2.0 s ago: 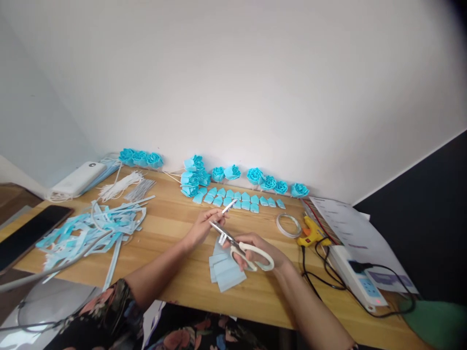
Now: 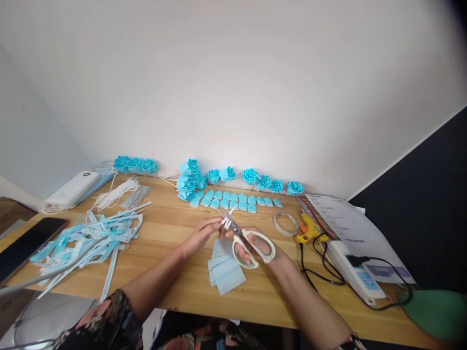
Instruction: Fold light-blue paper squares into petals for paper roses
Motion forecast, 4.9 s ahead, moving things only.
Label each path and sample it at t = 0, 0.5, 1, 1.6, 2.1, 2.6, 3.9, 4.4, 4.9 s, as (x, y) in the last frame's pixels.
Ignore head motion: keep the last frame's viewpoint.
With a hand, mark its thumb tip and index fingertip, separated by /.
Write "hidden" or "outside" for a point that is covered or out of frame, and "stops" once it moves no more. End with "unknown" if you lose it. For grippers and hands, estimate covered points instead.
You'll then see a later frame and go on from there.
thin roll of white tape: (228, 214) (226, 214) (218, 209) (227, 217) (225, 213) stops
left hand: (222, 223)/(224, 235) (222, 218)/(224, 225) (209, 206)/(213, 222) (217, 218)/(221, 232) (220, 220)/(219, 234) (221, 219)/(224, 227) (210, 208)/(218, 224) (216, 214)/(216, 232) (216, 216)/(216, 233)
right hand: (250, 236)/(229, 239) (239, 252)/(223, 246) (258, 239)/(231, 235) (250, 241)/(227, 241) (249, 236)/(227, 239) (247, 236)/(228, 238) unknown

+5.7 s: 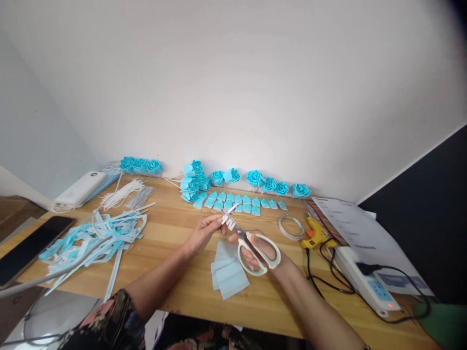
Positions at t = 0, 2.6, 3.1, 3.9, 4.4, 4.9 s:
white-handled scissors: (246, 240) hidden (245, 241) (244, 259) (392, 310) (341, 319)
thin roll of white tape: (229, 212) (229, 217) (229, 218) (229, 215) (261, 236) (273, 232)
left hand: (223, 218)/(225, 230) (224, 223)/(220, 237) (223, 223)/(220, 238) (226, 223)/(230, 226) (268, 250)/(263, 256) unknown

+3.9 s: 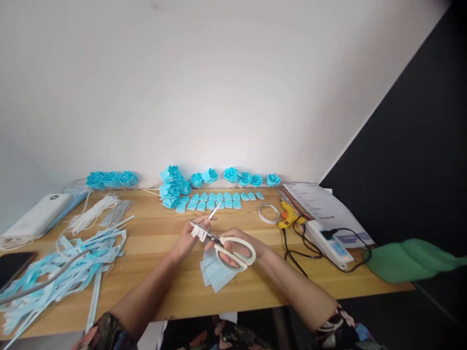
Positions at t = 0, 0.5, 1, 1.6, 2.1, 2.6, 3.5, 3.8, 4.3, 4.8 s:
white-handled scissors: (220, 244) (334, 256) (305, 275) (248, 256) (243, 252) stops
thin roll of white tape: (212, 213) (243, 226) (254, 221) (265, 214) stops
light-blue paper square: (221, 274) (221, 274) (221, 274) (221, 274) (220, 273) (218, 241) (212, 220) (213, 220) stops
left hand: (208, 220)/(214, 222) (248, 235)/(246, 243) unknown
right hand: (225, 244)/(211, 246) (369, 263)/(323, 248) (310, 277)/(295, 261) (257, 252)/(253, 249) (223, 258)/(224, 258) (228, 234)/(228, 235) (224, 226)/(221, 226) (224, 224)/(223, 226) (226, 224)/(225, 225) (222, 228)/(221, 208)

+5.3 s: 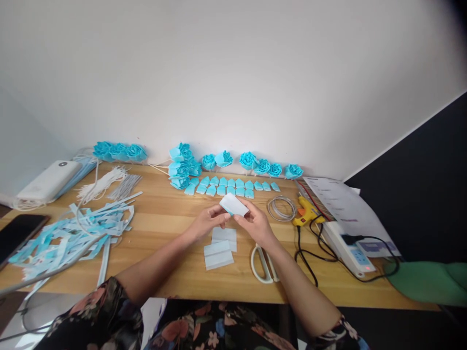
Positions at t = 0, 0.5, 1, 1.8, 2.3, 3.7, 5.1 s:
light-blue paper square: (233, 205) (230, 207) (225, 208) (226, 206) (228, 208) (230, 207) (232, 222)
left hand: (230, 215)/(233, 210) (228, 211)/(226, 221) (223, 206)/(225, 213) (227, 210)/(227, 211) (227, 210)/(228, 210) (232, 216)/(232, 206) (233, 217)/(226, 229)
right hand: (234, 216)/(234, 200) (232, 218)/(230, 202) (240, 216)/(233, 198) (233, 216)/(231, 217) (233, 219)/(229, 209) (235, 214)/(235, 199) (234, 216)/(234, 215)

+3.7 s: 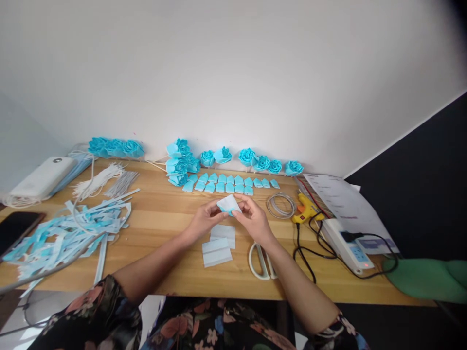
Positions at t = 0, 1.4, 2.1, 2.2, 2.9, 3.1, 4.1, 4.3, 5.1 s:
light-blue paper square: (228, 204) (231, 220) (229, 220) (227, 221) (225, 219) (227, 217) (232, 211) (231, 209) (233, 213)
left hand: (231, 214)/(231, 204) (231, 214)/(225, 227) (230, 211)/(228, 218) (229, 210)/(228, 217) (228, 210)/(226, 215) (229, 212)/(227, 216) (229, 213)/(225, 222) stops
right hand: (234, 212)/(234, 196) (233, 213)/(233, 212) (237, 216)/(229, 215) (236, 215)/(229, 213) (231, 214)/(232, 221) (229, 218)/(232, 224) (239, 208)/(234, 212) (234, 213)/(232, 215) (234, 212)/(239, 220)

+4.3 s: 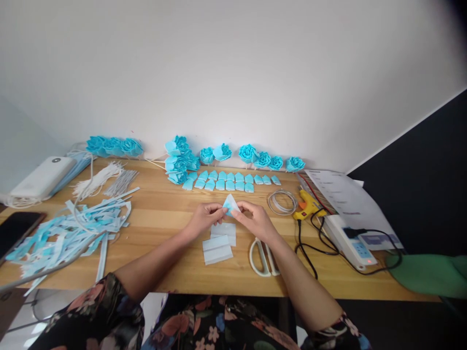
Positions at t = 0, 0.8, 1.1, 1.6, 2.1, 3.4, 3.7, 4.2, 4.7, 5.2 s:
light-blue paper square: (231, 206) (234, 210) (235, 207) (229, 207) (228, 205) (228, 205) (228, 205) (229, 206) (230, 206) (231, 217)
left hand: (228, 209)/(226, 218) (231, 213)/(226, 221) (227, 205)/(226, 217) (228, 207)/(224, 216) (229, 209)/(223, 217) (226, 206)/(222, 215) (228, 208)/(223, 216) (230, 210)/(223, 218) (231, 211)/(224, 219) (234, 219)/(225, 226)
right hand: (234, 211)/(232, 213) (235, 210)/(240, 217) (237, 206)/(240, 214) (242, 205)/(235, 198) (233, 212)/(230, 213) (236, 213)/(231, 202) (232, 214)/(229, 215) (233, 211)/(233, 204) (232, 212)/(230, 198) (231, 213)/(230, 213)

